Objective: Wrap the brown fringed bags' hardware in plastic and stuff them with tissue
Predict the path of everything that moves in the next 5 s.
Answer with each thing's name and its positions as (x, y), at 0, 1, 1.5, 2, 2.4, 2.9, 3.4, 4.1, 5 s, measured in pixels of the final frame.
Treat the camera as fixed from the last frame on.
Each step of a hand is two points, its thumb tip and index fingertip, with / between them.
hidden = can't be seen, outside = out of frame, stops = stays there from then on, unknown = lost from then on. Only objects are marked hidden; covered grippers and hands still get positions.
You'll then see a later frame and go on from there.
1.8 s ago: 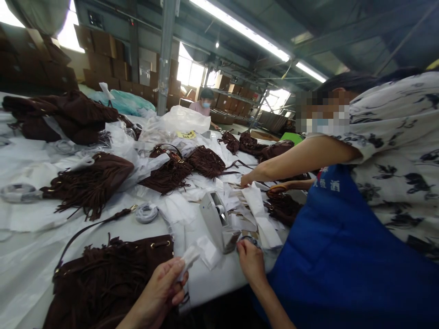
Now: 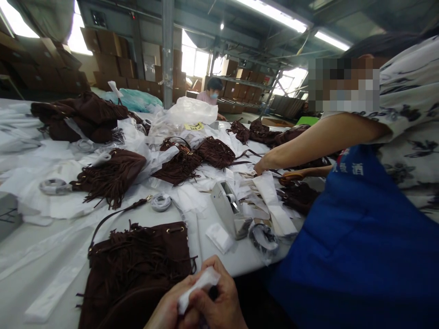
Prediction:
folded white tissue bundle: (219, 238) (219, 238) (226, 241) (226, 243) (226, 237) (221, 244) (220, 242) (220, 246) (217, 249)
left hand: (200, 276)/(197, 295) (220, 219)/(221, 211) (217, 243)/(220, 229) (215, 239)/(219, 235) (215, 235)/(216, 234) (214, 247)/(215, 245) (211, 244)/(217, 246) (221, 247)/(215, 248) (214, 247)/(215, 248)
right hand: (196, 289)/(198, 284) (234, 243)/(233, 244) (244, 246)/(242, 242) (246, 246)/(241, 244) (242, 241)/(243, 238) (225, 247)/(221, 246) (225, 248)/(219, 242) (224, 246)/(219, 245) (228, 248)/(232, 258)

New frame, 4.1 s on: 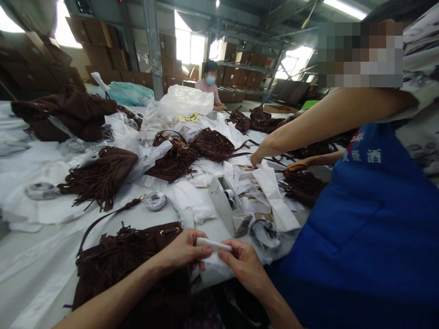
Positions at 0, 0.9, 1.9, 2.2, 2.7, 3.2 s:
folded white tissue bundle: (213, 249) (211, 252) (179, 242) (172, 242) (169, 240) (183, 245)
left hand: (215, 251)/(210, 250) (208, 251)/(209, 251) (180, 235)/(179, 242) (172, 235)/(172, 243) (168, 233)/(170, 240) (182, 238)/(183, 248)
right hand: (219, 248)/(215, 247) (223, 250)/(228, 260) (228, 234)/(227, 228) (206, 211)/(204, 208) (219, 210)/(218, 206) (256, 213)/(254, 213)

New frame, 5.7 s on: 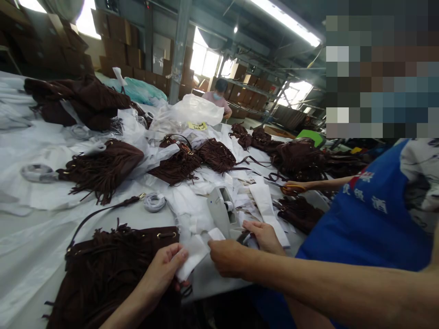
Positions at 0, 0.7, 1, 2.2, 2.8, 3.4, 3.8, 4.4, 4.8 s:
folded white tissue bundle: (192, 255) (187, 247) (187, 247) (188, 250) (213, 269) (213, 268) (212, 259) (217, 270) (211, 271)
left hand: (193, 247)/(190, 259) (187, 241)/(185, 250) (187, 240)/(184, 250) (190, 245)/(187, 255) (211, 260)/(213, 266) (210, 267)/(211, 255) (208, 256)/(201, 257) (214, 270)/(210, 271) (209, 263)/(220, 253)
right hand: (247, 218)/(246, 223) (201, 276)/(203, 278) (242, 232)/(240, 238) (244, 245)/(247, 261) (246, 248)/(248, 261) (246, 248)/(245, 258) (243, 245)/(238, 249) (240, 240)/(235, 244) (240, 240)/(235, 244)

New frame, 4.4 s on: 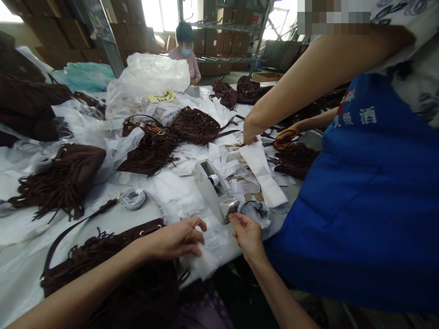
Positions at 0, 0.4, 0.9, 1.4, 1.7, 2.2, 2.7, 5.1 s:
folded white tissue bundle: (206, 251) (207, 249) (208, 248) (198, 235) (196, 241) (192, 250) (197, 262) (181, 301)
left hand: (201, 253)/(199, 254) (204, 242)/(214, 229) (205, 242)/(207, 238) (193, 230)/(190, 233) (186, 242)/(187, 245) (180, 250)/(183, 253) (185, 258)/(188, 264) (138, 302)/(143, 309)
right hand: (229, 213)/(228, 215) (230, 212)/(228, 216) (231, 214)/(228, 215) (221, 232)/(218, 235) (197, 243)/(195, 244) (192, 254)/(192, 250) (206, 250)/(199, 247) (166, 303)/(171, 298)

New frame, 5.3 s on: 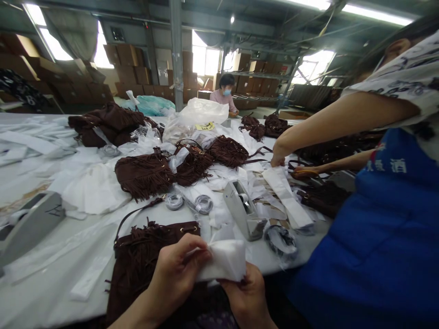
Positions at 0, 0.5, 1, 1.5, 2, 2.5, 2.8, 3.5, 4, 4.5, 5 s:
folded white tissue bundle: (224, 260) (205, 240) (202, 250) (199, 268) (204, 267) (205, 250) (215, 256) (222, 251) (211, 253) (214, 255) (212, 258)
left hand: (207, 251)/(207, 251) (198, 238)/(197, 237) (200, 247)/(201, 247) (202, 255)/(198, 250) (208, 251)/(201, 248) (197, 242)/(190, 242) (208, 254)/(206, 246) (219, 250)/(225, 244) (210, 242)/(217, 249) (214, 246)/(217, 248) (213, 245)/(217, 244)
right hand: (215, 271)/(218, 280) (213, 253)/(214, 271) (213, 253)/(206, 249) (210, 267)/(204, 266) (219, 266)/(212, 263) (218, 257)/(205, 262) (212, 252)/(209, 248) (221, 251)/(217, 243) (259, 207)/(261, 218) (265, 214)/(265, 220) (268, 236)/(268, 242)

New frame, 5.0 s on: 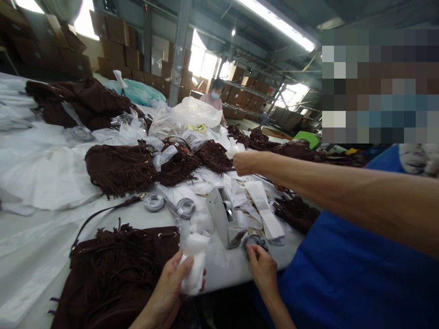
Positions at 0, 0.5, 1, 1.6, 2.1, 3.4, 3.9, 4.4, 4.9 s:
folded white tissue bundle: (194, 263) (200, 264) (187, 290) (183, 292) (176, 295) (220, 260) (219, 256) (217, 258) (207, 249)
left hand: (197, 250)/(199, 248) (200, 264)/(200, 267) (186, 300)/(189, 298) (179, 303)/(185, 291) (176, 288)/(183, 289) (205, 243)/(208, 236) (200, 255)/(210, 244) (205, 252)/(204, 249) (202, 256)/(202, 251)
right hand: (248, 241)/(246, 246) (204, 266)/(205, 278) (193, 294)/(195, 308) (186, 297)/(198, 286) (187, 298)/(187, 310) (230, 275)/(230, 295) (233, 258)/(234, 274) (229, 257)/(235, 249) (212, 255)/(208, 260)

